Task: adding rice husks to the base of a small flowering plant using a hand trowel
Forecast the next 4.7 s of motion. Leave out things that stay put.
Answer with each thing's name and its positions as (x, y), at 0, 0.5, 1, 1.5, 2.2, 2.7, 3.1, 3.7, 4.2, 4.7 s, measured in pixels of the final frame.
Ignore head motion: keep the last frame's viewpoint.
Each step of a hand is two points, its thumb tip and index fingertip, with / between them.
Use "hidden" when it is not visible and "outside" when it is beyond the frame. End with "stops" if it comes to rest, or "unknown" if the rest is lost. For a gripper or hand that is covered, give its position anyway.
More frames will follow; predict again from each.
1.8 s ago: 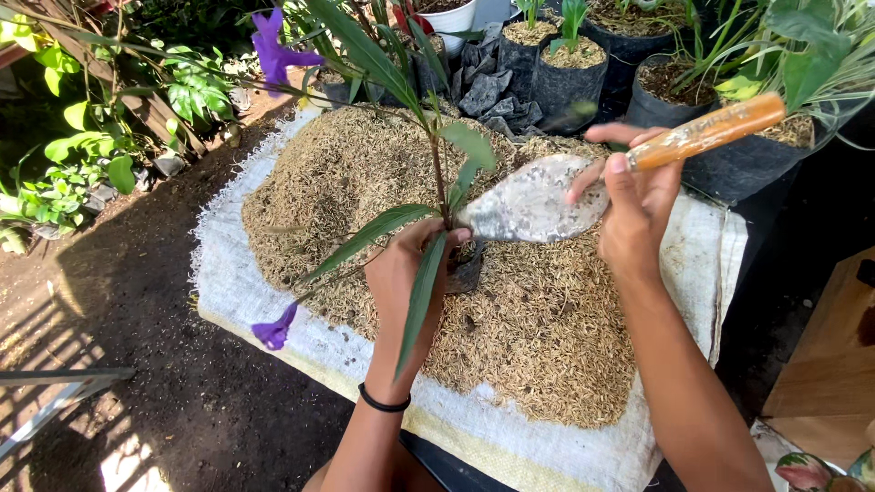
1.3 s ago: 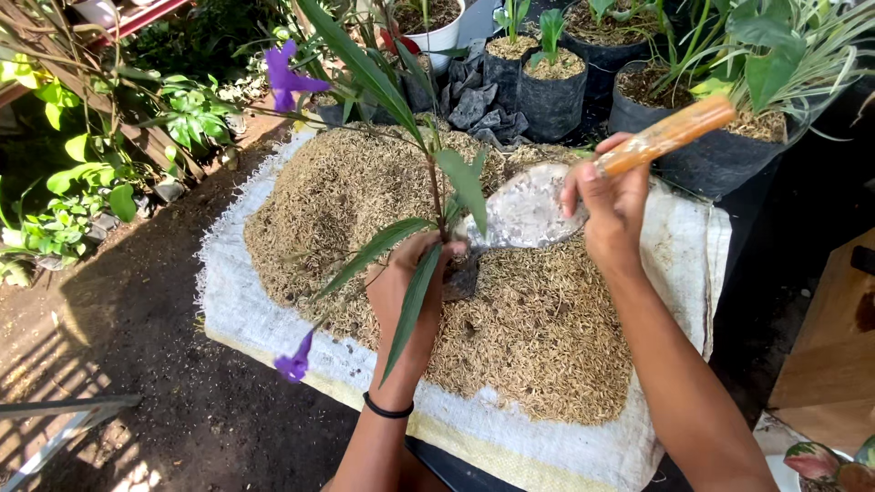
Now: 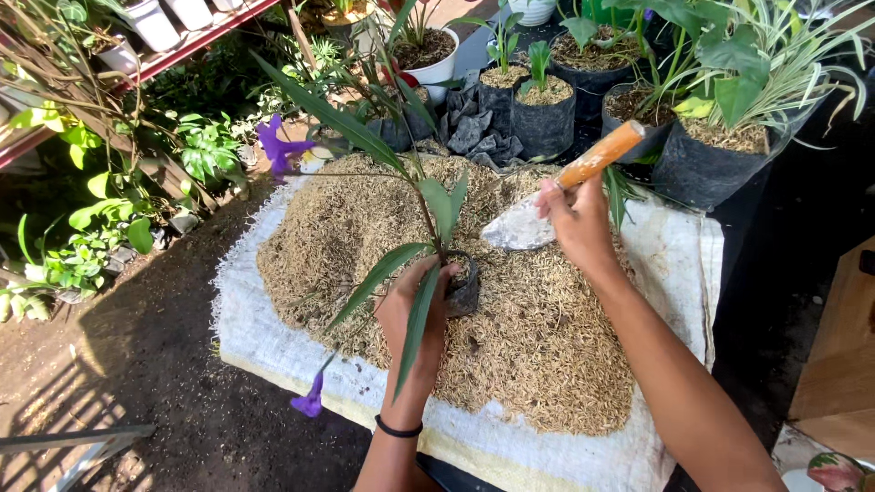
hand trowel with orange wooden handle: (558, 189) (563, 189) (578, 180) (570, 193) (570, 188) (558, 194) (575, 184) (558, 210) (557, 208) (564, 216)
purple-flowered plant in small black polybag: (429, 221) (417, 230) (415, 230) (409, 232) (412, 231) (427, 232) (421, 230) (424, 225) (412, 247) (410, 233)
left hand: (457, 264)/(447, 258) (445, 265)/(439, 262) (440, 272)/(433, 264) (439, 267)/(429, 260) (439, 269)/(431, 260) (451, 271)/(439, 261) (439, 276)/(438, 265) (446, 272)/(442, 265) (438, 297)/(428, 307) (434, 287)/(411, 271)
right hand: (548, 184)/(564, 165) (559, 176)/(571, 163) (580, 166)/(590, 161) (557, 187)/(579, 169) (559, 181)/(570, 173) (554, 186)/(560, 176) (572, 173)/(581, 167) (551, 211)/(568, 193) (552, 212)/(566, 193) (557, 212)/(573, 197)

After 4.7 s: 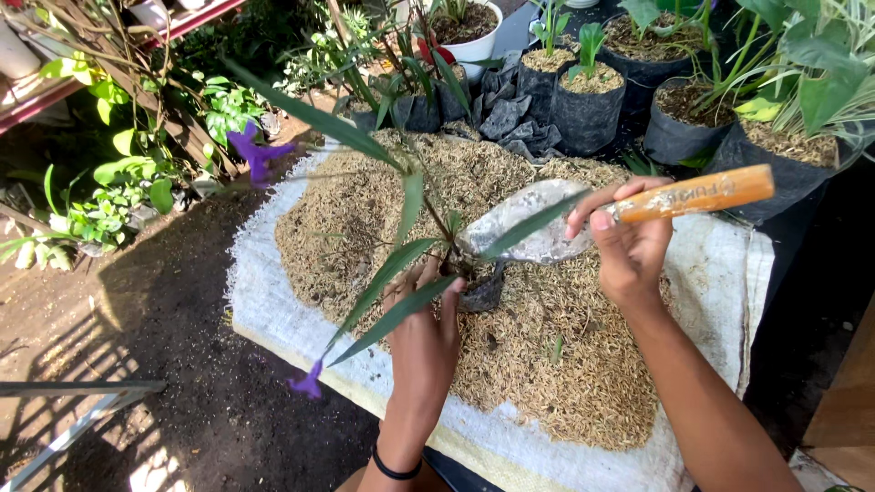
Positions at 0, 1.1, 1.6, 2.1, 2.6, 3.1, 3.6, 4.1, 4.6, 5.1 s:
hand trowel with orange wooden handle: (606, 216) (610, 212) (602, 199) (616, 194) (612, 198) (595, 184) (582, 192) (589, 186) (625, 187) (611, 206)
purple-flowered plant in small black polybag: (435, 219) (433, 213) (467, 209) (461, 213) (452, 207) (456, 206) (465, 213) (469, 206) (462, 211) (458, 210)
left hand: (455, 278)/(431, 259) (462, 250)/(450, 240) (479, 254)/(464, 252) (475, 261)/(463, 249) (478, 254)/(459, 253) (475, 246)/(462, 248) (480, 253)/(465, 249) (486, 242)/(464, 231) (484, 245)/(467, 237) (471, 249)/(461, 237)
right hand: (598, 210)/(619, 196) (606, 211)/(632, 194) (587, 198)/(602, 181) (609, 187)/(620, 175) (600, 202)/(617, 194) (586, 178)/(600, 168) (575, 191)/(587, 174) (585, 188)/(594, 174) (622, 175)/(630, 169) (610, 202)/(625, 189)

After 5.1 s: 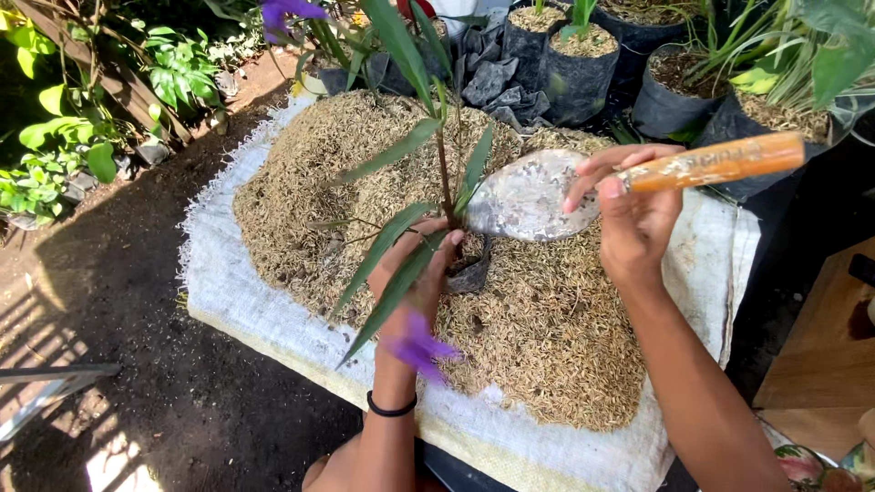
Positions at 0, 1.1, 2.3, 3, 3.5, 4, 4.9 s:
hand trowel with orange wooden handle: (615, 183) (609, 172) (593, 166) (593, 186) stops
purple-flowered plant in small black polybag: (444, 184) (442, 200) (441, 210) (443, 203) (435, 194) (447, 186) (452, 193)
left hand: (458, 228)/(447, 214) (451, 246)/(442, 234) (472, 245)/(452, 235) (466, 253)/(456, 239) (458, 250)/(441, 237) (464, 237)/(450, 223) (456, 257)/(451, 235)
right hand: (613, 178)/(628, 165) (616, 163)/(625, 150) (609, 148)/(604, 157) (573, 224)/(569, 214) (486, 243)/(458, 236) (512, 199)/(502, 195) (514, 243)/(489, 243)

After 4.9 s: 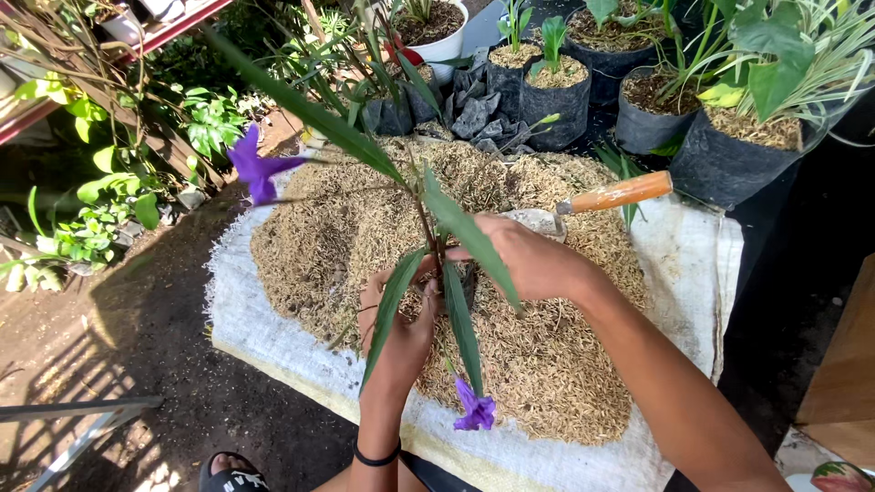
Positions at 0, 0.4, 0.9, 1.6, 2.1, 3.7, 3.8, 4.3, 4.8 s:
purple-flowered plant in small black polybag: (427, 225) (412, 247) (426, 250) (440, 233) (430, 229) (418, 229) (422, 229) (422, 249) (418, 249)
left hand: (433, 283)/(428, 263) (430, 288)/(422, 264) (446, 282)/(430, 269) (447, 271)/(442, 257) (443, 264)/(446, 265) (427, 277)/(414, 249) (432, 274)/(417, 267) (428, 292)/(414, 264) (374, 305)/(391, 298)
right hand: (486, 267)/(465, 268) (501, 271)/(443, 255) (506, 272)/(441, 251) (481, 295)/(440, 286) (508, 268)/(439, 272) (485, 249)/(457, 262) (495, 249)/(459, 261) (524, 212)/(520, 238) (550, 233)/(590, 279)

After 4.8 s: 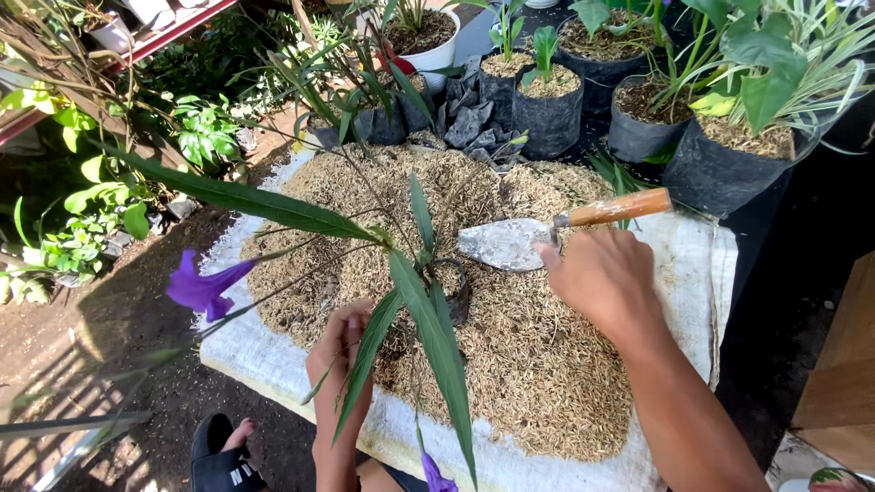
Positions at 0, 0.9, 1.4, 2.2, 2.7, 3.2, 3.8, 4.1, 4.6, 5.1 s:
hand trowel with orange wooden handle: (561, 221) (538, 184) (579, 168) (581, 172) (558, 174) (551, 182) (570, 175) (538, 192) (506, 200) (586, 168)
left hand: (361, 321)/(379, 313) (390, 290)/(397, 286) (396, 309)/(395, 296) (426, 346)/(424, 319) (424, 347)/(413, 306) (436, 347)/(419, 312) (441, 332)/(420, 298) (448, 330)/(427, 301) (437, 335)/(417, 305) (413, 317)/(395, 298)
right hand: (539, 245)/(580, 292) (521, 185)/(528, 158) (585, 148)/(606, 133) (590, 149)/(583, 152) (568, 164)/(574, 148) (553, 166)/(556, 157) (608, 140)/(597, 149) (565, 162)/(562, 163) (519, 139)/(525, 147) (589, 125)/(593, 109)

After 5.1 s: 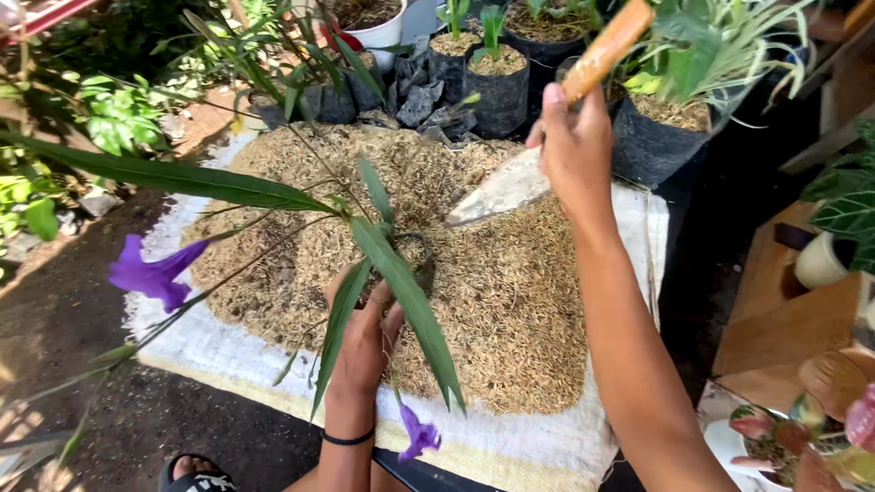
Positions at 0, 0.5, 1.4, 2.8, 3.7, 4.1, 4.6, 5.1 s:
hand trowel with orange wooden handle: (550, 123) (521, 149) (526, 149) (516, 145) (527, 156) (501, 164) (525, 148) (534, 142)
purple-flowered plant in small black polybag: (369, 235) (357, 245) (356, 225) (361, 201) (364, 206) (353, 205) (350, 214) (348, 211)
left hand: (381, 289)/(360, 273) (396, 336)/(385, 338) (419, 251)/(404, 267) (400, 237)/(383, 239) (402, 233)/(385, 238) (390, 246)/(382, 242) (387, 285)/(367, 281) (418, 286)/(368, 241)
right hand: (545, 90)/(548, 77) (521, 125)/(525, 119) (530, 125)/(533, 116) (542, 125)/(527, 126) (559, 153)/(540, 135) (513, 162)/(502, 150) (541, 135)/(532, 133) (555, 129)/(540, 121)

